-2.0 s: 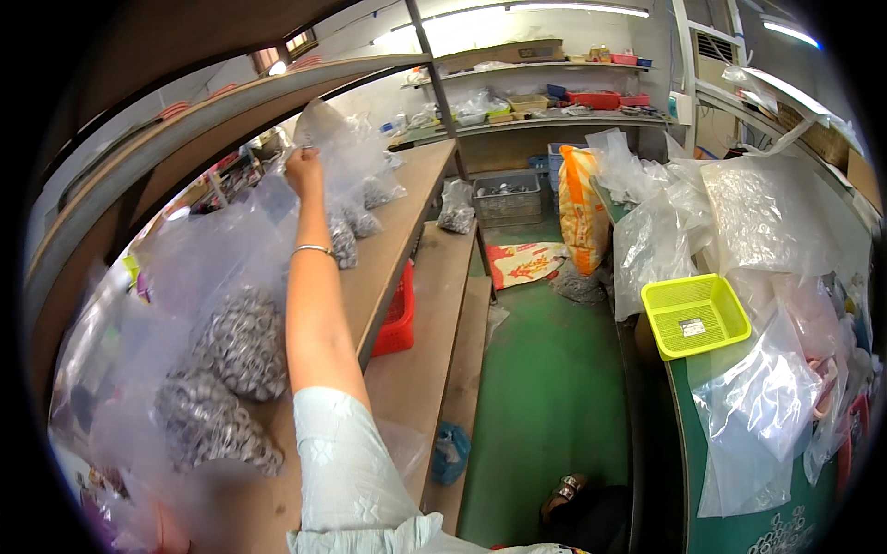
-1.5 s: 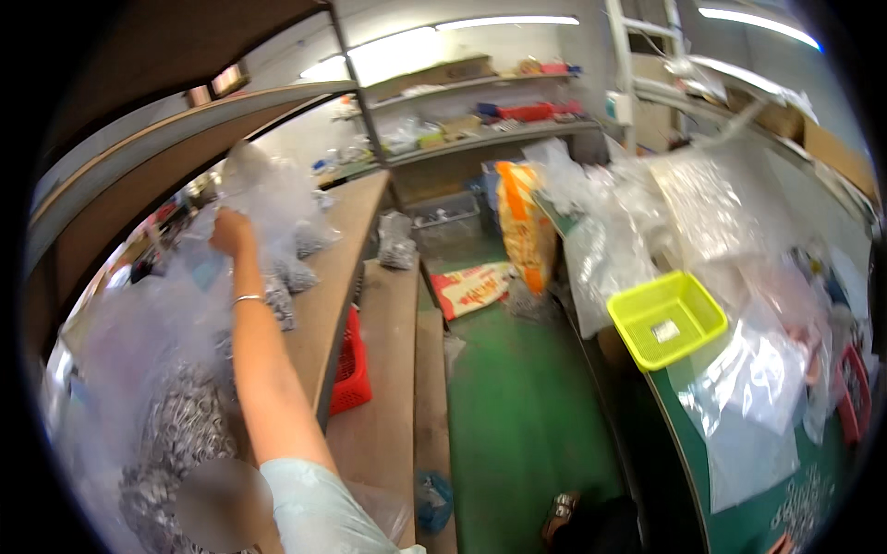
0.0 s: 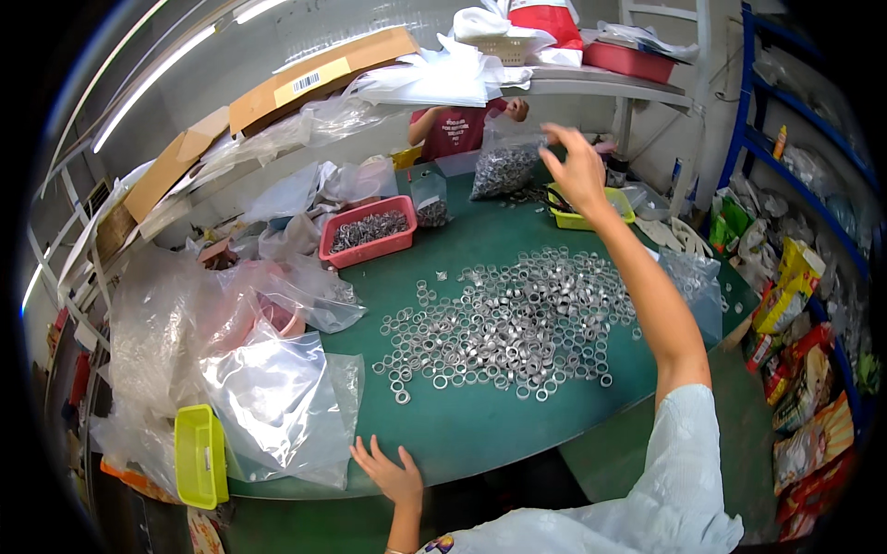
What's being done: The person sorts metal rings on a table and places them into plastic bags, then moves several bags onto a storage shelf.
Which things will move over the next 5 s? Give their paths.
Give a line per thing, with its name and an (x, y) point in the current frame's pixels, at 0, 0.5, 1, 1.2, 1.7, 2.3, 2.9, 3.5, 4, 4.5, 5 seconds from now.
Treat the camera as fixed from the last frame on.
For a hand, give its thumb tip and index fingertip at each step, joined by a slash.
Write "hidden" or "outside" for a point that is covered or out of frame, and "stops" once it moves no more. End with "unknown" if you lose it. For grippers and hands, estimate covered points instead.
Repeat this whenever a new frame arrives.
empty clear plastic bag: (437, 80) (441, 81) (446, 82) (448, 82) (498, 96) (487, 368) (427, 412) (384, 425) (393, 432) (405, 455) (361, 505)
left hand: (401, 452)/(374, 440) (389, 461)/(367, 449) (386, 379)/(367, 354) (443, 246)/(412, 218) (385, 95)/(413, 100) (408, 318)/(420, 316) (377, 455)/(352, 430) (363, 480)/(339, 460) (346, 481)/(318, 469) (412, 482)/(387, 466) (401, 502)/(400, 491)
right hand: (542, 153)/(545, 135) (452, 86)/(459, 88) unknown

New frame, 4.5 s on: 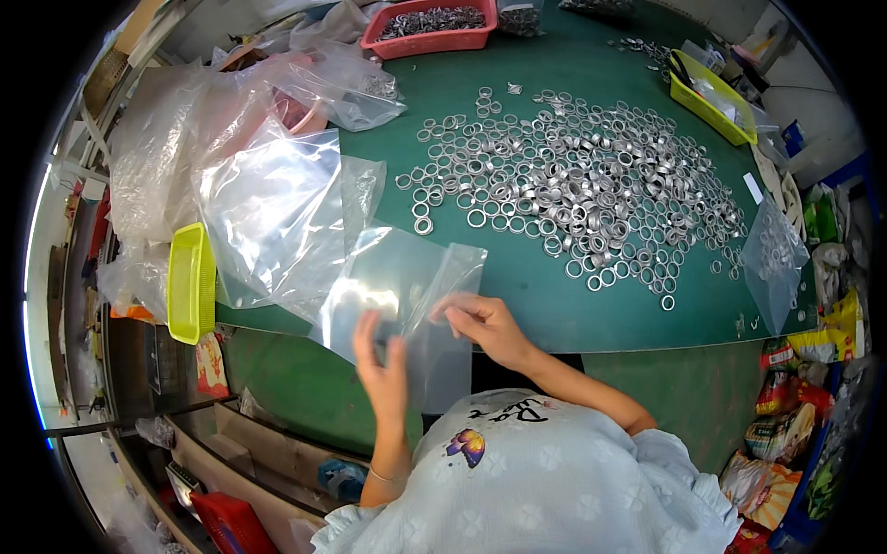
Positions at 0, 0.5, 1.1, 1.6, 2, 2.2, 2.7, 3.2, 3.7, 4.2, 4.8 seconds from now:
empty clear plastic bag: (405, 312) (334, 374) (291, 303) (412, 278) (432, 270) (436, 271) (294, 248) (299, 224) (298, 221) (208, 137) hidden
wide silver metal ring: hidden hidden hidden hidden hidden hidden hidden (486, 288) (513, 302) (499, 291) hidden
left hand: (407, 343)/(382, 316) (389, 361)/(393, 343) (308, 366)/(299, 365) (404, 353)/(402, 346) (445, 360)/(441, 349) (437, 360)/(430, 358) (192, 305)/(189, 311) (342, 261)/(340, 259) (330, 249)/(330, 243) (123, 166)/(121, 158) (337, 272)/(339, 265)
right hand: (446, 313)/(430, 320) (360, 322)/(406, 363) (388, 346)/(394, 305) (451, 322)/(471, 307) (470, 330)/(479, 333) (463, 337)/(482, 340) (400, 273)/(410, 282) (496, 234)/(467, 254) (518, 262)/(497, 266) (506, 290)/(495, 277) (638, 306)/(626, 309)

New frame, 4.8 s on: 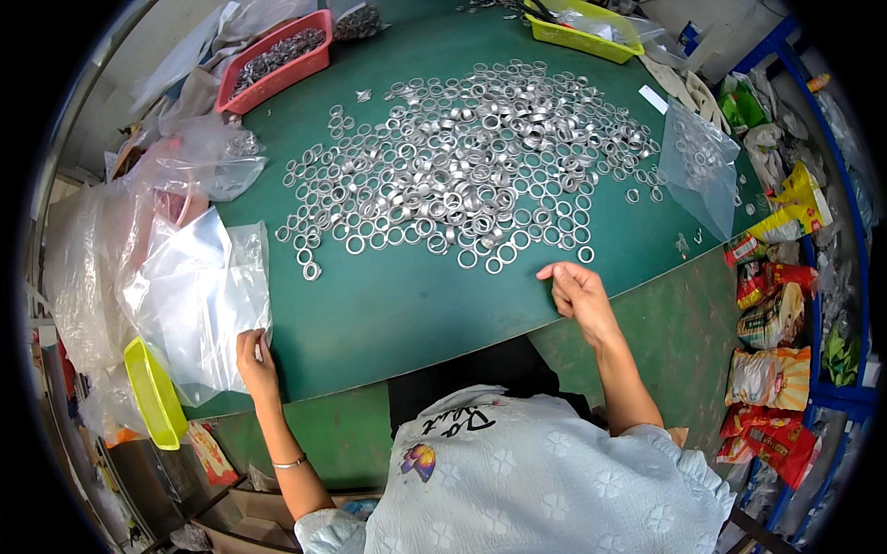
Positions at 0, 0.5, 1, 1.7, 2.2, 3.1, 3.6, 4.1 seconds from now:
small handful of metal rings: hidden hidden hidden (531, 268) (521, 240) (537, 263) (494, 254) (447, 245)
left hand: (262, 338)/(260, 332) (391, 313)/(385, 281) (473, 253)/(481, 220) (539, 245)/(550, 237) (520, 211)/(539, 203) (551, 250)/(557, 224) (543, 230)/(557, 216) (453, 214)/(464, 196)
right hand: (554, 271)/(543, 277) (594, 224)/(591, 213) (602, 216)/(603, 204) (544, 156)/(548, 142) (545, 192)/(540, 176) (492, 178)/(479, 146) (441, 135)/(442, 125) (444, 139)/(438, 126)

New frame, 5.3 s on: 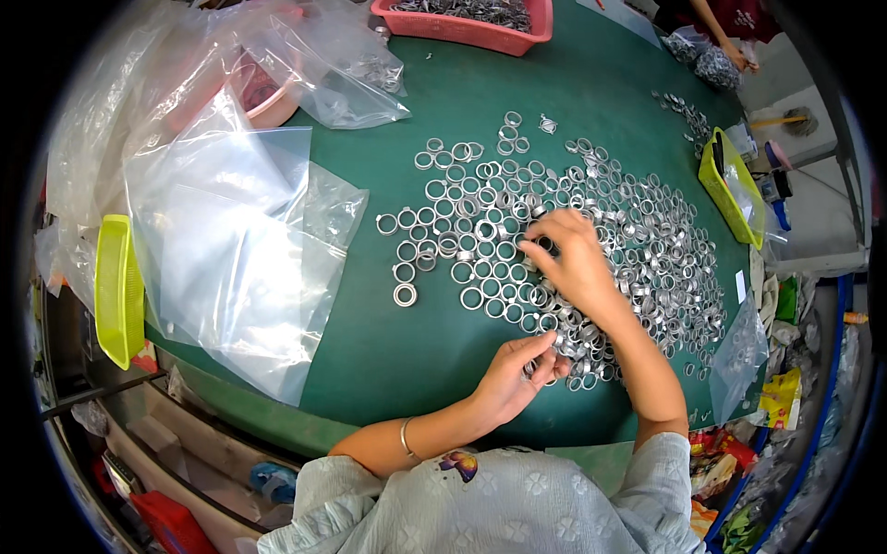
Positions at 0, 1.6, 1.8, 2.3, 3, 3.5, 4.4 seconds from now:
small handful of metal rings: (532, 367) (170, 518) hidden hidden hidden hidden hidden
left hand: (545, 333)/(546, 361) (167, 517)/(155, 503) unknown
right hand: (530, 249)/(539, 242) (439, 409)/(430, 386) (412, 425)/(404, 400) (401, 415)/(394, 400) (411, 396)/(405, 389) (412, 395)/(407, 392) (484, 430)/(476, 425)

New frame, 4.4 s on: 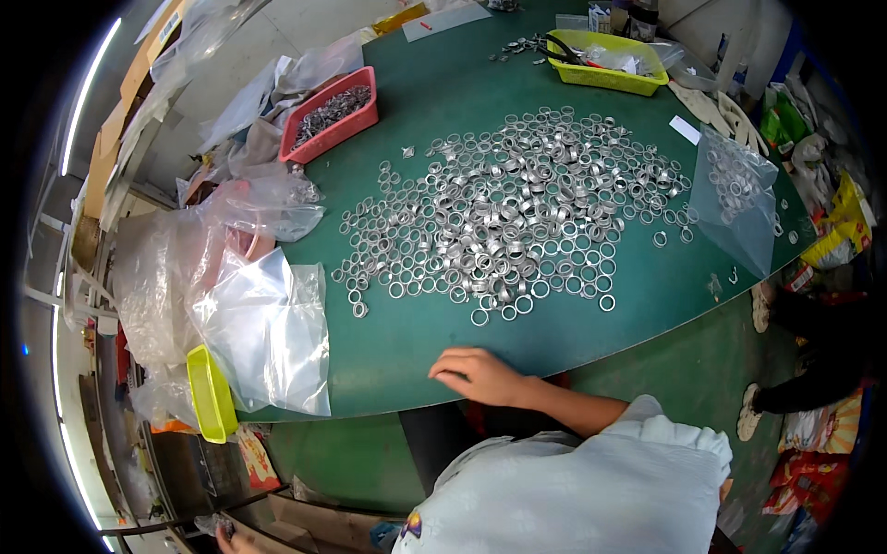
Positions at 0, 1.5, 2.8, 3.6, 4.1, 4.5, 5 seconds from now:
small handful of metal rings: hidden (418, 283) (520, 333) (517, 328) (516, 325) (491, 311) (474, 301)
thick silver metal ring: hidden hidden hidden hidden (511, 249) (522, 270) (504, 284)
left hand: (231, 534)/(216, 523) (422, 264)/(411, 252) (542, 326)/(538, 327) (545, 323)/(533, 331) (540, 317)/(531, 324) (520, 304)/(521, 283) (502, 297)/(502, 273)
right hand: (441, 377)/(436, 376) (457, 255)/(448, 221) (466, 279)/(445, 250) (465, 238)/(444, 226) (516, 252)/(514, 253) (524, 283)/(525, 274) (511, 296)/(513, 263)

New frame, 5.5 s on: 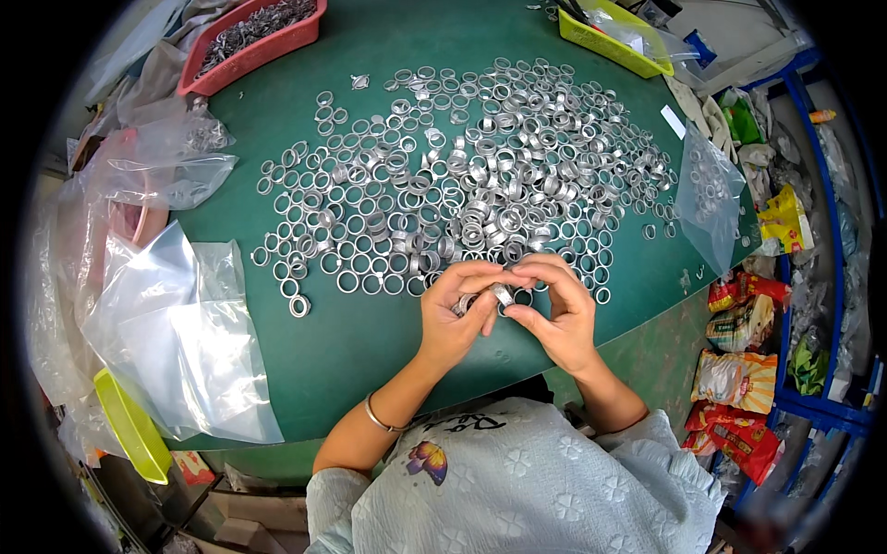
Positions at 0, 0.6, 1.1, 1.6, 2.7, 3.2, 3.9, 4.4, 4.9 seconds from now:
small handful of metal rings: (462, 303) (473, 305) (481, 310) (474, 306) (489, 317) (478, 309) stops
silver metal ring: hidden hidden (559, 194) (517, 292) hidden hidden hidden hidden hidden
silver metal ring: hidden hidden hidden hidden hidden hidden (572, 192) (514, 189) (529, 187)
left hand: (491, 292)/(493, 265) (505, 293)/(518, 277) (511, 299)/(526, 291) (513, 303)/(519, 271) (520, 306)/(528, 276) (508, 298)/(524, 280) (507, 296)/(521, 278) (510, 297)/(527, 280) (515, 300)/(532, 283)
right hand: (505, 313)/(518, 269) (595, 207)/(586, 189) (550, 211)/(559, 192) (517, 309)/(514, 276) (543, 266)/(532, 267) (554, 188)/(553, 178) (589, 188)/(580, 192) (525, 194)/(521, 174) (522, 196)/(526, 181)

